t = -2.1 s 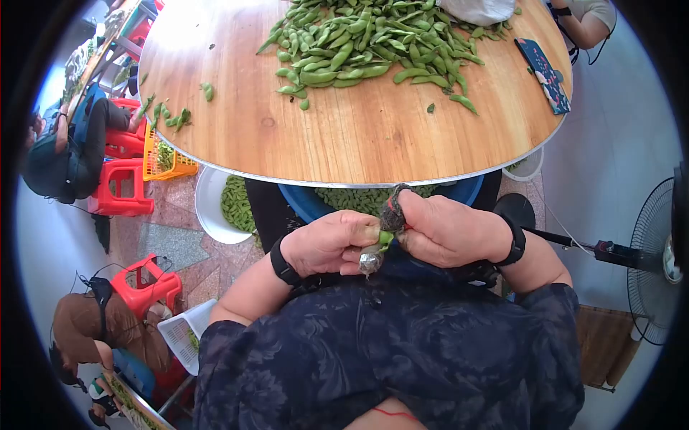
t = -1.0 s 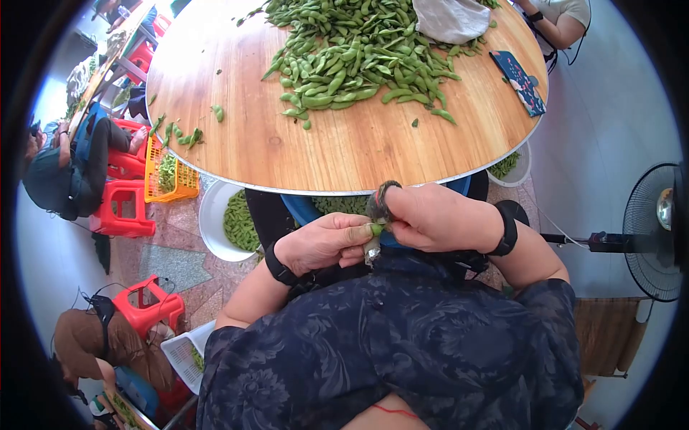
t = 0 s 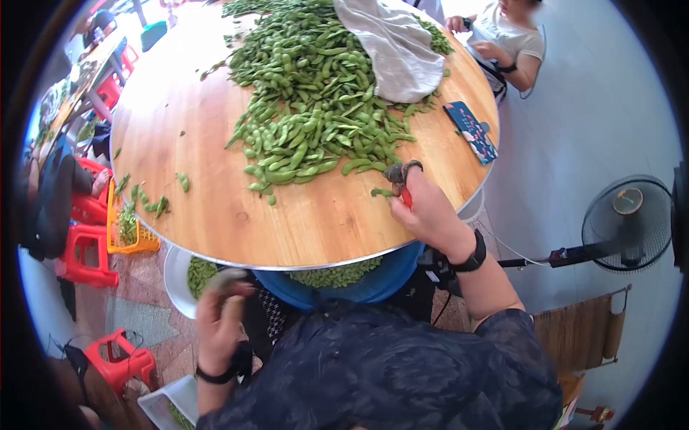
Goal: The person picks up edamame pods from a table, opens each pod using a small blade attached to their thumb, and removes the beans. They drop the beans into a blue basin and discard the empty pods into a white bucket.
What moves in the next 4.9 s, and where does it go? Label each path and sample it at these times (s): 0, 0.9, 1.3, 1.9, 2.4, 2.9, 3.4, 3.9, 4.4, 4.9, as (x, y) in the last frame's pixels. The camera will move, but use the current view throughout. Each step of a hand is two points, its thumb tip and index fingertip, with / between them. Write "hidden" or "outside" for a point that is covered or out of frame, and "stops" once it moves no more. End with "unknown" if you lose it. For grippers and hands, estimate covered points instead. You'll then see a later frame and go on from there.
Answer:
small red-handled blade: (406, 197) (361, 260) (349, 275) (359, 270) (357, 271) (337, 269) (345, 277) (352, 284) (353, 291) (381, 232)
green edamame pod: (382, 192) (345, 265) (342, 274) (344, 273) (337, 274) (326, 268) (324, 281) (337, 291) (344, 306) (330, 300)
left hand: (239, 298)/(236, 274) (339, 273)/(330, 275) (331, 270)/(335, 280) (336, 276)/(330, 285) (332, 290)/(322, 283) (317, 273)/(312, 278) (323, 287)/(318, 288) (332, 297)/(331, 306) (341, 289)/(337, 317) (324, 282)/(324, 312)
right hand: (394, 199)/(397, 178) (358, 267)/(359, 258) (349, 278)/(343, 263) (356, 277)/(356, 265) (347, 274)/(348, 275) (334, 274)/(337, 265) (339, 291)/(343, 283) (351, 290)/(356, 284) (352, 299)/(360, 288) (350, 289)/(357, 284)

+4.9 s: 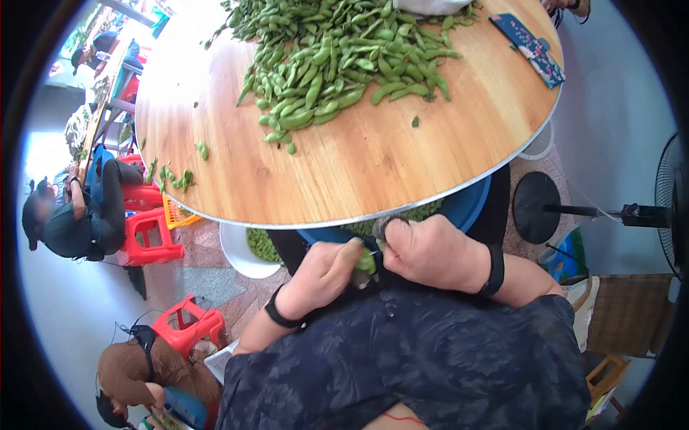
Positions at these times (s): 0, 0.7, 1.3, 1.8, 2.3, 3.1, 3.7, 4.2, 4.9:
small red-handled blade: (425, 173) (458, 80) (421, 177) (411, 206) (405, 208) (425, 228) (407, 218) (399, 226) (500, 75)
green edamame pod: hidden (450, 86) (376, 180) (390, 213) (390, 211) (398, 245) (380, 237) (377, 244) hidden
left hand: (356, 241)/(359, 275) (239, 249)/(241, 243) (375, 188)/(400, 192) (386, 223)/(371, 227) (388, 223)/(369, 227) (376, 252)/(369, 250) (376, 251)/(357, 250) (374, 254)/(355, 249) (229, 263)/(217, 246)
right hand: (390, 247)/(396, 241) (456, 84)/(463, 68) (409, 182)/(397, 150) (401, 218)/(403, 199) (405, 215)/(395, 202) (405, 238)/(389, 231) (389, 235)/(398, 217) (384, 246)/(370, 229) (493, 72)/(493, 62)

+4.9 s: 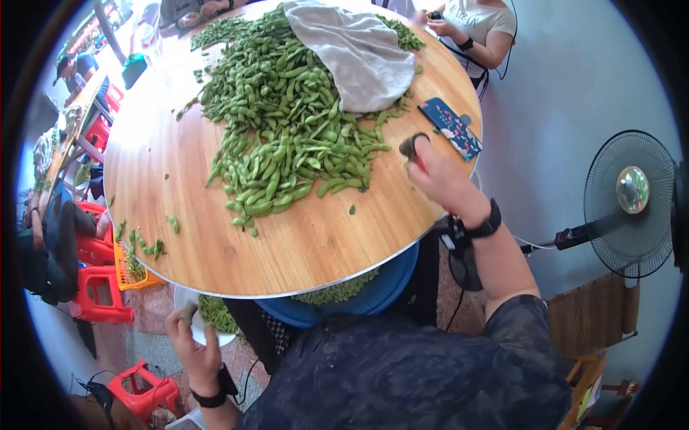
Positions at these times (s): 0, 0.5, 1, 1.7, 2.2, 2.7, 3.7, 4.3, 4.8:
small red-handled blade: (420, 164) (403, 173) (358, 235) (343, 261) (343, 281) (346, 291) (358, 298) (362, 306) (362, 306)
green edamame pod: hidden (391, 173) (316, 241) (328, 265) (323, 283) (325, 291) (335, 311) (339, 320) (348, 324)
left hand: (203, 326)/(194, 311) (280, 296)/(283, 274) (311, 251)/(323, 245) (324, 275)/(315, 275) (325, 290)/(313, 285) (335, 298)/(317, 305) (338, 324)/(327, 319) (330, 329)/(323, 334) (325, 335)/(325, 329)
right hand: (414, 163)/(414, 154) (393, 175)/(395, 159) (351, 240)/(339, 221) (340, 266)/(333, 262) (339, 276)/(333, 281) (334, 288)/(337, 292) (346, 304)/(356, 294) (353, 313)/(358, 304) (351, 317)/(342, 317)

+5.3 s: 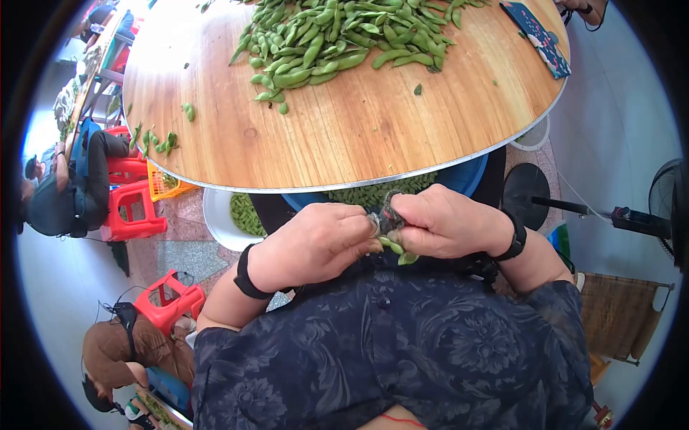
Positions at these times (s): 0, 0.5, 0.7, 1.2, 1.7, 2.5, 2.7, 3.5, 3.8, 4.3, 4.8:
small red-handled blade: (403, 226) (398, 222) (413, 216) (403, 204) (382, 205) (396, 199) (382, 207) (417, 79) (389, 172) (379, 192) (380, 200)
green edamame pod: (396, 249) (373, 218) (386, 221) (378, 216) (369, 212) (379, 200) (352, 197) hidden hidden hidden hidden
green edamame pod: hidden hidden hidden hidden hidden hidden hidden (358, 57) (342, 163) (344, 197) (356, 207)
left hand: (373, 253)/(361, 241) (388, 234)/(373, 235) (391, 230)/(375, 224) (361, 215)/(384, 218) (376, 219)/(392, 208) (372, 214)/(393, 196) (353, 201)/(380, 198) (256, 206)/(261, 184) (337, 183)/(363, 158) (336, 214)/(335, 195) (347, 222)/(340, 218)
right hand: (396, 240)/(407, 228) (392, 228)/(408, 220) (394, 222)/(404, 211) (396, 212)/(406, 200) (388, 225)/(392, 215) (393, 203)/(398, 190) (377, 218)/(375, 201) (377, 48)/(370, 36) (353, 168)/(359, 136) (368, 198)/(361, 190) (379, 201)/(359, 203)

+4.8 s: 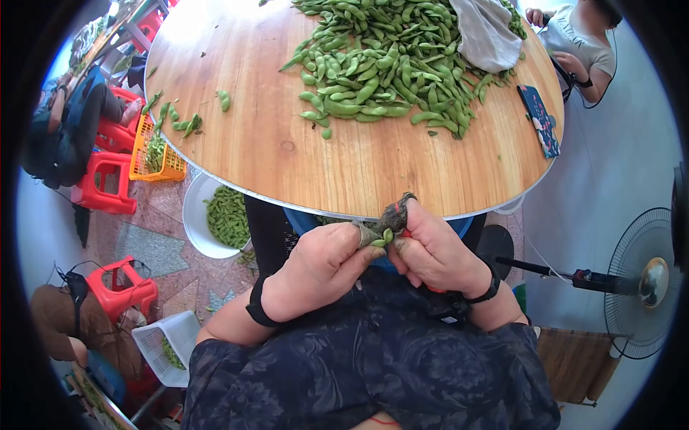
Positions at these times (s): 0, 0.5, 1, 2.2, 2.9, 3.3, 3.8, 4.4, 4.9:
small red-handled blade: (407, 236) (423, 265) (427, 275) (413, 221) (435, 258) (435, 237) (442, 266) (434, 247) (433, 270)
green edamame pod: (383, 239) (394, 243) (396, 258) (389, 224) (400, 257) (400, 235) (409, 240) (407, 241) (416, 264)
left hand: (370, 251)/(365, 246) (384, 250)/(389, 267) (385, 258)/(390, 276) (383, 230)/(381, 246) (398, 245)/(389, 274) (398, 230)/(394, 251) (396, 242)/(392, 260) (409, 248)/(401, 249) (406, 278)/(394, 266)
right hand: (404, 237)/(388, 236) (406, 240)/(390, 243) (404, 251)/(392, 258) (402, 228)/(408, 222) (419, 248)/(405, 253) (413, 240)/(408, 239) (423, 240)/(413, 246) (430, 252)/(445, 247) (418, 280)/(437, 269)

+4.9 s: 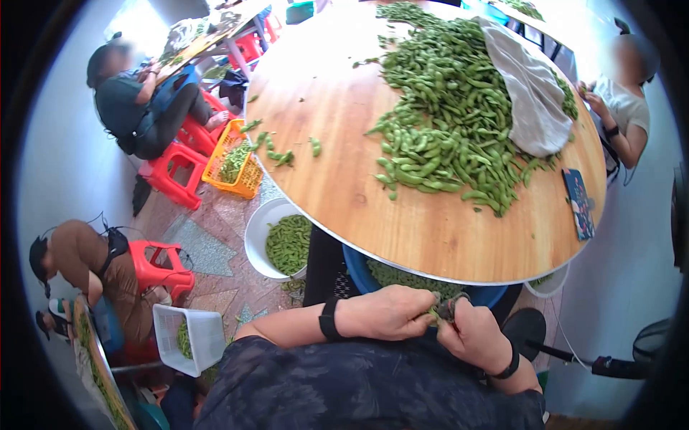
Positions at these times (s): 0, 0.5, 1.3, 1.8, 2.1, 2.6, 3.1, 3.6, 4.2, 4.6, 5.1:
small red-handled blade: (452, 320) (448, 304) (470, 297) (434, 293) (436, 191) (443, 229) (447, 285) (446, 290) (438, 304) (442, 305) (440, 312)
green edamame pod: (439, 313) (431, 298) (440, 291) (408, 281) hidden hidden hidden hidden hidden hidden hidden
green edamame pod: hidden hidden hidden hidden hidden (413, 215) (423, 272) (426, 289) (421, 288) (420, 295) (418, 304)
left hand: (428, 322)/(422, 311) (424, 299)/(430, 297) (412, 295)/(432, 289) (400, 274)/(411, 269) (277, 239)/(271, 220) (377, 251)/(392, 230) (413, 283)/(410, 289) (412, 295)/(401, 294) (419, 300)/(406, 292) (416, 303)/(401, 307) (408, 305)/(404, 305)
right hand: (438, 326)/(455, 320) (438, 308)/(448, 304) (455, 294)/(462, 281) (416, 292)/(432, 286) (431, 192)/(437, 181) (419, 223)/(420, 199) (448, 274)/(435, 260) (441, 292)/(440, 285) (430, 288)/(424, 287) (425, 301)/(437, 289) (426, 309)/(440, 309)

